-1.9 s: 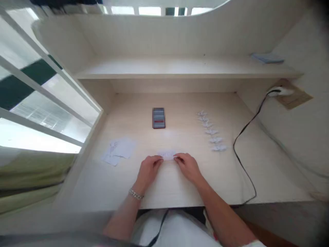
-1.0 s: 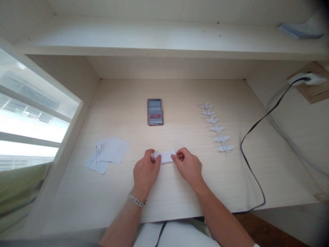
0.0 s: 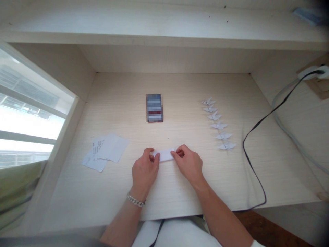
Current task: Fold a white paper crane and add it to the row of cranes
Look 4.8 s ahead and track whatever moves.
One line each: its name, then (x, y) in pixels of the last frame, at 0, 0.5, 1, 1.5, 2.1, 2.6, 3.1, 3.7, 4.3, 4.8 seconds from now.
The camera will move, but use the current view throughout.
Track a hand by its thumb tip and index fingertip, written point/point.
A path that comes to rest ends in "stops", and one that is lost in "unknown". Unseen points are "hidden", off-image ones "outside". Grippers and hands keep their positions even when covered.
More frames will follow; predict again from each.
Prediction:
white paper square: (164, 155) (164, 155) (164, 156) (163, 157) (163, 157) (168, 157) (166, 156) (165, 152) (166, 159) (167, 161)
left hand: (157, 155)/(153, 151) (157, 155)/(153, 151) (158, 156)/(156, 155) (164, 158)/(158, 155) (158, 163)/(157, 154) (164, 163)/(162, 155) (165, 162)/(162, 158) (166, 147)/(164, 146) (165, 151)/(166, 150) (166, 151)/(166, 148)
right hand: (174, 152)/(177, 154) (174, 152)/(177, 154) (174, 153)/(176, 153) (173, 156)/(170, 155) (169, 170)/(162, 163) (177, 166)/(172, 161) (174, 157)/(172, 149) (170, 146)/(169, 143) (168, 149)/(168, 148) (169, 150)/(168, 148)

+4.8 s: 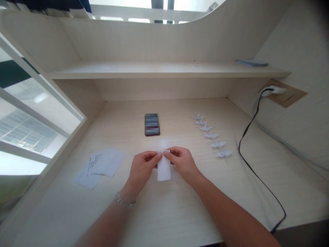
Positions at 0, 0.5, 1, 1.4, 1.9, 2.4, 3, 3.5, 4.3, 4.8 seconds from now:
white paper square: (164, 167) (164, 166) (165, 166) (163, 165) (167, 157) (166, 158) (164, 156) (166, 153) (164, 156) (162, 163)
left hand: (162, 156)/(163, 155) (162, 155)/(163, 155) (162, 156)/(162, 157) (161, 154)/(161, 155) (165, 158)/(165, 160) (164, 157)/(166, 162) (164, 156)/(163, 159) (165, 158)/(164, 161) (163, 156)/(164, 157) (161, 155)/(160, 158)
right hand: (165, 154)/(164, 154) (165, 153)/(164, 154) (166, 152)/(167, 154) (163, 153)/(166, 157) (168, 150)/(173, 156) (167, 150)/(172, 155) (165, 152)/(168, 156) (165, 154)/(168, 158) (163, 157)/(166, 162) (162, 156)/(165, 161)

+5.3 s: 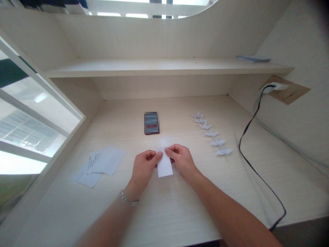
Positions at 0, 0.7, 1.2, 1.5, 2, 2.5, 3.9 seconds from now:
white paper square: (164, 163) (161, 162) (160, 158) (159, 158) (162, 155) (162, 156) (162, 160)
left hand: (162, 154)/(161, 159) (160, 152)/(158, 156) (157, 151)/(155, 156) (156, 151)/(155, 154) (159, 154)/(159, 153) (160, 155)/(160, 156) (161, 157)/(162, 159)
right hand: (165, 149)/(166, 153) (162, 152)/(164, 157) (161, 155)/(164, 160) (161, 160)/(162, 162) (167, 152)/(167, 154) (167, 153)/(167, 157) (167, 155)/(167, 159)

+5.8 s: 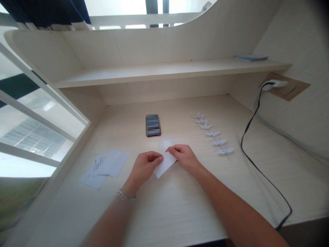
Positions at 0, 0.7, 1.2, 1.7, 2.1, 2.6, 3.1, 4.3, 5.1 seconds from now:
white paper square: (164, 164) (159, 165) (158, 165) (159, 167) (158, 167) (158, 165) (159, 166) (156, 164) (156, 161)
right hand: (168, 148)/(167, 154) (166, 157)/(165, 154) (168, 157)/(165, 153) (165, 159)/(163, 159) (165, 160)/(165, 159) (165, 159)/(165, 157) (163, 160)/(164, 160) (164, 158)/(165, 157) (164, 159)/(165, 153)

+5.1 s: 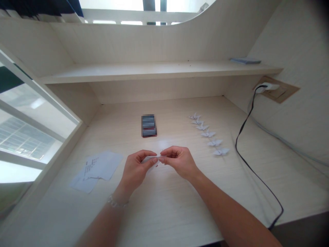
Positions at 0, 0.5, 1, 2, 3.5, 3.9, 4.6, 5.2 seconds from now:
left hand: (158, 159)/(156, 156) (156, 158)/(154, 155) (157, 159)/(154, 155) (159, 159)/(159, 161) (158, 161)/(158, 166) (155, 155)/(159, 161) (151, 157)/(152, 159) (154, 159)/(155, 161)
right hand: (160, 161)/(161, 155) (164, 155)/(162, 153) (161, 156)/(162, 160) (161, 159)/(159, 162) (160, 159)/(161, 163) (160, 159)/(161, 164) (164, 156)/(165, 160) (162, 158)/(163, 163)

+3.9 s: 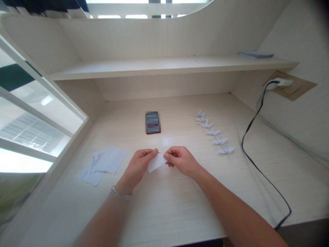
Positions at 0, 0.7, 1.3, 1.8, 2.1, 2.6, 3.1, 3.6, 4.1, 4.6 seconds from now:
white paper square: (157, 162) (152, 158) (155, 160) (154, 160) (155, 162) (153, 160) (155, 163) (156, 162) (150, 158) (154, 158)
left hand: (159, 151)/(163, 158) (155, 153)/(156, 155) (158, 155)/(159, 157) (158, 154)/(159, 156) (161, 155)/(162, 159) (157, 154)/(158, 157) (162, 158)/(163, 161) (159, 156)/(160, 159) (156, 153)/(157, 156) (158, 152)/(160, 154)
right hand: (164, 156)/(165, 160) (168, 152)/(169, 156) (166, 154)/(167, 159) (166, 155)/(168, 161) (165, 157)/(166, 161) (168, 157)/(168, 161) (167, 162)/(165, 164) (171, 155)/(170, 158) (174, 158)/(173, 160) (166, 151)/(167, 154)

